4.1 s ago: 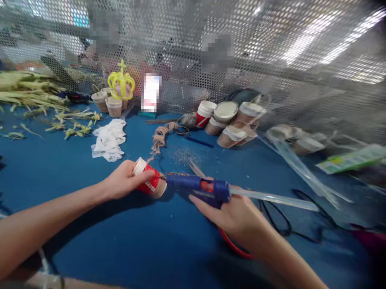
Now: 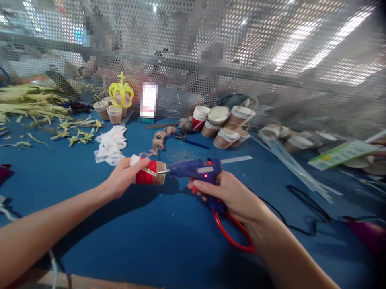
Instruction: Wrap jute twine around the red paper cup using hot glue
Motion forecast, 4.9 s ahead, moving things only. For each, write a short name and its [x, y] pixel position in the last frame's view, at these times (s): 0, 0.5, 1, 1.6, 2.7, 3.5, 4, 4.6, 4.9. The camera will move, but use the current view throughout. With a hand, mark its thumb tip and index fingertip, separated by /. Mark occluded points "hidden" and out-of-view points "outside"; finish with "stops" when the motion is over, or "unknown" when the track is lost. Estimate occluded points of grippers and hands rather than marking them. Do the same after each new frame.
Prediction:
red paper cup partly wrapped in twine: [149, 172] [149, 174] [153, 179] [160, 194] [159, 194] [160, 195] [160, 195] [150, 175] [151, 176]
blue hot glue gun: [198, 171] [211, 148] [203, 151] [205, 157] stops
loose bundle of jute twine: [160, 140] [160, 140] [160, 140] [163, 147] [166, 148] stops
left hand: [151, 159]/[150, 168] [153, 161]/[150, 170] [156, 167]/[149, 179] [164, 187]/[151, 200] [165, 186]/[162, 193] [165, 196]/[163, 201] [165, 187]/[163, 193] [153, 164]/[158, 167] [155, 167]/[159, 168]
right hand: [191, 182]/[191, 187] [203, 150]/[203, 159] [202, 149]/[205, 156] [159, 170]/[161, 173] [171, 164]/[173, 171] [166, 173]/[168, 180] [165, 175]/[166, 182] [166, 173]/[164, 175] [165, 176]/[163, 177]

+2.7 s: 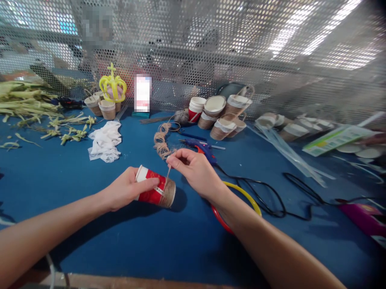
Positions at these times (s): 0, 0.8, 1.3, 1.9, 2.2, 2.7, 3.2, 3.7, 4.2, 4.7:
red paper cup partly wrapped in twine: [156, 188] [157, 189] [156, 189] [146, 170] [147, 171] [148, 171] [147, 171] [148, 174] [150, 169] [150, 168]
left hand: [162, 180]/[159, 187] [161, 190]/[160, 195] [161, 181]/[159, 187] [149, 158]/[154, 161] [151, 162]/[154, 162] [152, 161]/[155, 163] [150, 160]/[155, 163] [149, 162]/[155, 164] [155, 171]/[163, 164] [155, 171]/[160, 169]
right hand: [167, 157]/[169, 164] [162, 167]/[165, 174] [162, 169]/[163, 176] [162, 167]/[160, 169] [161, 170]/[159, 171] [162, 172]/[161, 172] [161, 170]/[162, 173] [159, 176]/[158, 174] [162, 167]/[166, 169] [162, 174]/[162, 170]

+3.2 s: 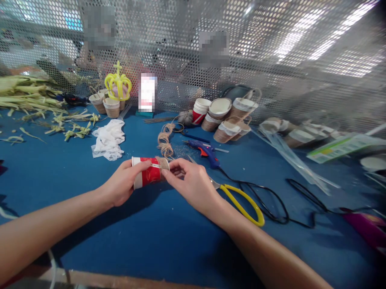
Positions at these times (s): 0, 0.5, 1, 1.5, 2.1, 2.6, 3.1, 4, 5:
red paper cup partly wrapped in twine: [151, 171] [151, 174] [154, 169] [154, 168] [154, 166] [154, 168] [150, 167] [150, 167] [158, 186]
left hand: [154, 160]/[159, 163] [153, 162]/[158, 164] [159, 171]/[167, 165] [159, 171]/[164, 169] [158, 175]/[164, 174] [156, 181]/[163, 180] [155, 161]/[159, 162] [155, 172]/[158, 168] [161, 192]/[152, 194]
right hand: [165, 170]/[165, 173] [163, 176]/[161, 174] [165, 167]/[170, 170] [165, 174]/[165, 170] [167, 172]/[168, 169] [168, 170]/[171, 169] [163, 175]/[167, 174] [173, 158]/[168, 171] [165, 170]/[165, 173]

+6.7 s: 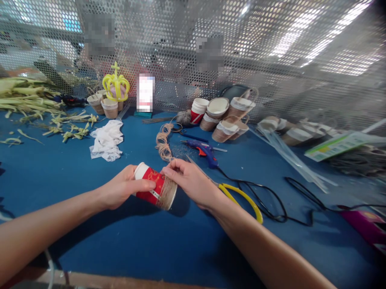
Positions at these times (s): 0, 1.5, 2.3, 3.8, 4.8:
red paper cup partly wrapped in twine: [156, 186] [150, 167] [154, 164] [153, 174] [152, 168]
blue hot glue gun: [204, 149] [204, 149] [204, 149] [203, 147] [194, 182]
left hand: [159, 185]/[159, 185] [155, 173]/[164, 165] [162, 157]/[162, 160] [157, 167]/[156, 173] [156, 162]/[160, 168]
right hand: [162, 168]/[166, 176] [162, 171]/[167, 162] [172, 163]/[161, 156] [203, 151]/[204, 148] [189, 188]/[188, 191]

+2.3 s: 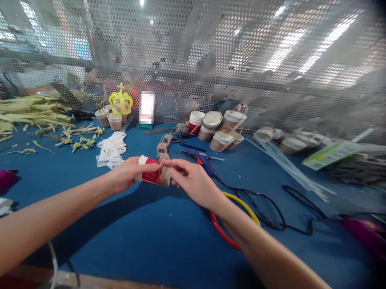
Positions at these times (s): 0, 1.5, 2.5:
red paper cup partly wrapped in twine: [154, 172] [153, 181] [152, 176]
blue hot glue gun: [202, 159] [201, 157] [191, 189]
left hand: [161, 166]/[161, 168] [157, 175]/[156, 181] [156, 170]/[160, 176]
right hand: [170, 170]/[161, 164] [201, 160]/[202, 157] [186, 194]/[186, 197]

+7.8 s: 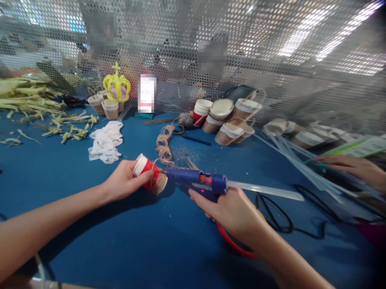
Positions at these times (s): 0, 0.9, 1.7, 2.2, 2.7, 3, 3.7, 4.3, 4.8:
red paper cup partly wrapped in twine: [150, 175] [151, 175] [149, 174] [150, 171] [150, 171] [150, 173] [150, 173] [153, 176] [157, 187]
blue hot glue gun: [200, 182] [200, 183] [198, 188] [188, 198] [190, 197] [203, 184] [214, 152] [206, 154] [216, 162]
left hand: [155, 173]/[155, 178] [155, 173]/[157, 178] [155, 172]/[159, 177] [154, 170]/[154, 177] [154, 170]/[155, 177] [155, 171]/[155, 175] [154, 170]/[145, 179] [155, 176]/[145, 187] [159, 186]/[151, 195]
right hand: [191, 189]/[197, 201] [190, 192]/[201, 206] [191, 193]/[191, 197] [187, 203]/[191, 211] [189, 201]/[193, 210] [191, 190]/[199, 201] [208, 154]/[213, 164] [201, 156]/[199, 165] [166, 164]/[166, 168]

